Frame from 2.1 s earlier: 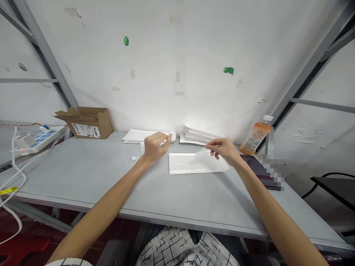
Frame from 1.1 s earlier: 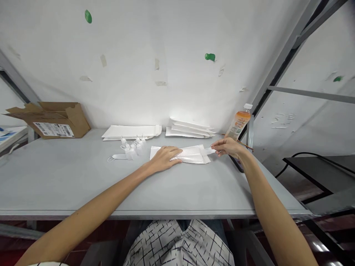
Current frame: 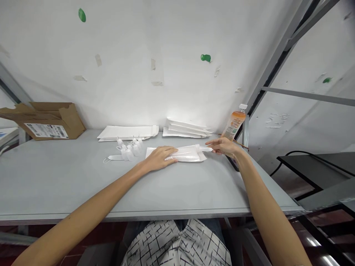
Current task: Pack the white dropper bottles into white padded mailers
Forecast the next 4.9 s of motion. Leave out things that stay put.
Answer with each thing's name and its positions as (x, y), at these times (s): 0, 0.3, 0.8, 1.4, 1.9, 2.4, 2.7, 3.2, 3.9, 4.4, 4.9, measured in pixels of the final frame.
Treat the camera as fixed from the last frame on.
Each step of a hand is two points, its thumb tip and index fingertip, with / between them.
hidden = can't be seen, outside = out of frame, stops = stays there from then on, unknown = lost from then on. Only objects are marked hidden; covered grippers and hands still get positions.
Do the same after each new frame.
white dropper bottle: (206, 149) (208, 143) (203, 145) hidden hidden (210, 144) (209, 145) (201, 144) hidden hidden hidden
right hand: (208, 149)/(207, 145) (210, 141)/(213, 140) (206, 145)/(205, 143) (197, 151)/(196, 152) (197, 147)/(194, 141) (206, 146)/(204, 142) (206, 145)/(205, 144) (202, 141)/(203, 143) (195, 150)/(196, 152) stops

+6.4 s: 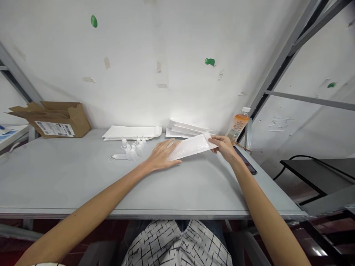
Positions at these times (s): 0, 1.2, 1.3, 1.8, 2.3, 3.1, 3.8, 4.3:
white padded mailer: (133, 132) (133, 132) (133, 132) (133, 132) (133, 132) (136, 132) (190, 150) (188, 162)
left hand: (181, 162)/(180, 142) (170, 153)/(173, 152) (168, 151)/(171, 152) (172, 153)/(173, 148) (146, 121)/(150, 120) (122, 129)/(125, 130) (165, 159)/(166, 161) (179, 156)/(175, 152)
right hand: (208, 139)/(207, 141) (214, 143)/(213, 140) (209, 142)/(211, 139) (197, 152)/(201, 146) (199, 153)/(202, 144) (199, 147)/(200, 142) (222, 135)/(220, 136) (214, 137)/(212, 138)

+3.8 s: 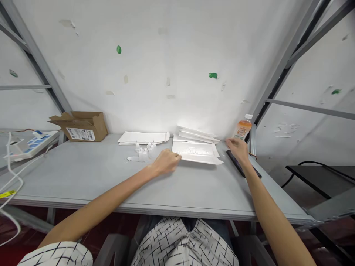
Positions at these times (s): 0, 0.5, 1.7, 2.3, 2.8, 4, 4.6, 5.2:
white padded mailer: (196, 153) (195, 164) (191, 164) (191, 164) (193, 164) (186, 161) (184, 155) (182, 152)
white dropper bottle: (152, 147) (152, 147) (155, 148) (216, 142) (222, 149) (210, 148) (214, 151) (223, 148)
left hand: (174, 161)/(174, 163) (186, 158)/(183, 155) (135, 127)/(136, 134) (174, 143)/(173, 147) (187, 173)/(187, 162) (187, 163)/(187, 161) (185, 158)/(184, 155) (184, 155)/(184, 151)
right hand: (227, 140)/(225, 141) (219, 142)/(217, 142) (156, 144)/(156, 146) (216, 135)/(218, 137) (225, 143)/(224, 144) (215, 144)/(216, 145) (211, 149)/(212, 150) (202, 154)/(201, 155)

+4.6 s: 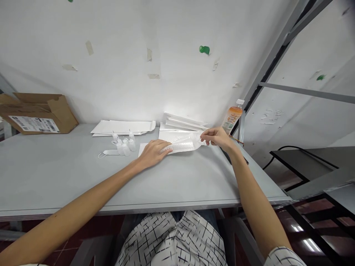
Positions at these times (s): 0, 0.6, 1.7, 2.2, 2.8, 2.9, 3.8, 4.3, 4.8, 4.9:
white padded mailer: (171, 146) (168, 142) (168, 144) (168, 144) (169, 144) (169, 144) (169, 144) (169, 144) (180, 140) (181, 140)
white dropper bottle: (203, 140) (213, 136) (213, 138) (211, 135) (198, 137) (195, 138) hidden hidden hidden hidden
left hand: (172, 149)/(172, 146) (171, 146)/(171, 141) (171, 147)/(172, 142) (171, 147)/(172, 142) (171, 146)/(172, 141) (171, 147)/(172, 142) (171, 147)/(171, 143) (171, 147)/(172, 142) (172, 158)/(173, 134) (171, 158)/(173, 135)
right hand: (200, 138)/(201, 139) (191, 144)/(190, 145) (214, 132)/(213, 133) (216, 128)/(213, 130) (202, 133)/(202, 135) (198, 137)/(197, 138) (191, 144)/(191, 144) (197, 135)/(197, 137) (201, 132)/(204, 135) (203, 130)/(206, 134)

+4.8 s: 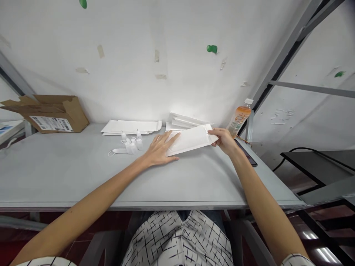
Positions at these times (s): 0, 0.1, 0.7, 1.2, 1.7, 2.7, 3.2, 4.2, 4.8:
white padded mailer: (186, 140) (187, 140) (190, 134) stops
white padded mailer: (131, 126) (131, 126) (131, 126) (131, 126) (131, 126) (134, 127) (131, 121) (189, 158) (189, 158)
left hand: (178, 158)/(179, 134) (176, 158)/(179, 135) (173, 149)/(176, 140) (173, 149)/(175, 139) (172, 148)/(175, 139) (119, 136)/(121, 128) (110, 123)/(111, 124) (165, 140)/(161, 143) (116, 113)/(122, 124)
right hand: (207, 132)/(210, 135) (209, 130)/(212, 134) (212, 130)/(215, 134) (206, 138)/(212, 135) (206, 139)/(212, 138) (212, 132)/(212, 137) (198, 135)/(201, 141) (216, 126)/(217, 132) (137, 139)/(136, 135)

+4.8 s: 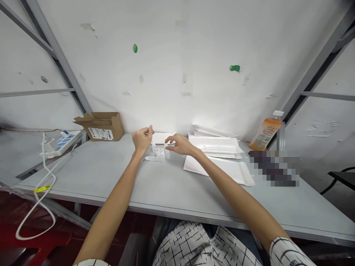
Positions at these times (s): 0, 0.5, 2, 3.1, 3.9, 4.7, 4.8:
white padded mailer: (217, 169) (217, 169) (206, 171) (204, 170) (202, 169) (197, 169) (194, 168)
white dropper bottle: (168, 154) (165, 154) (247, 154) (245, 156) (227, 162) (250, 159) (250, 159)
left hand: (151, 126)/(154, 135) (152, 125)/(154, 134) (206, 171)/(203, 165) (209, 179)/(209, 169) (206, 171)/(206, 176) (208, 186)/(211, 161) (207, 180)/(210, 160)
right hand: (166, 148)/(165, 144) (162, 153)/(161, 153) (250, 145)/(251, 148) (246, 141)/(243, 141) (229, 152)/(230, 155) unknown

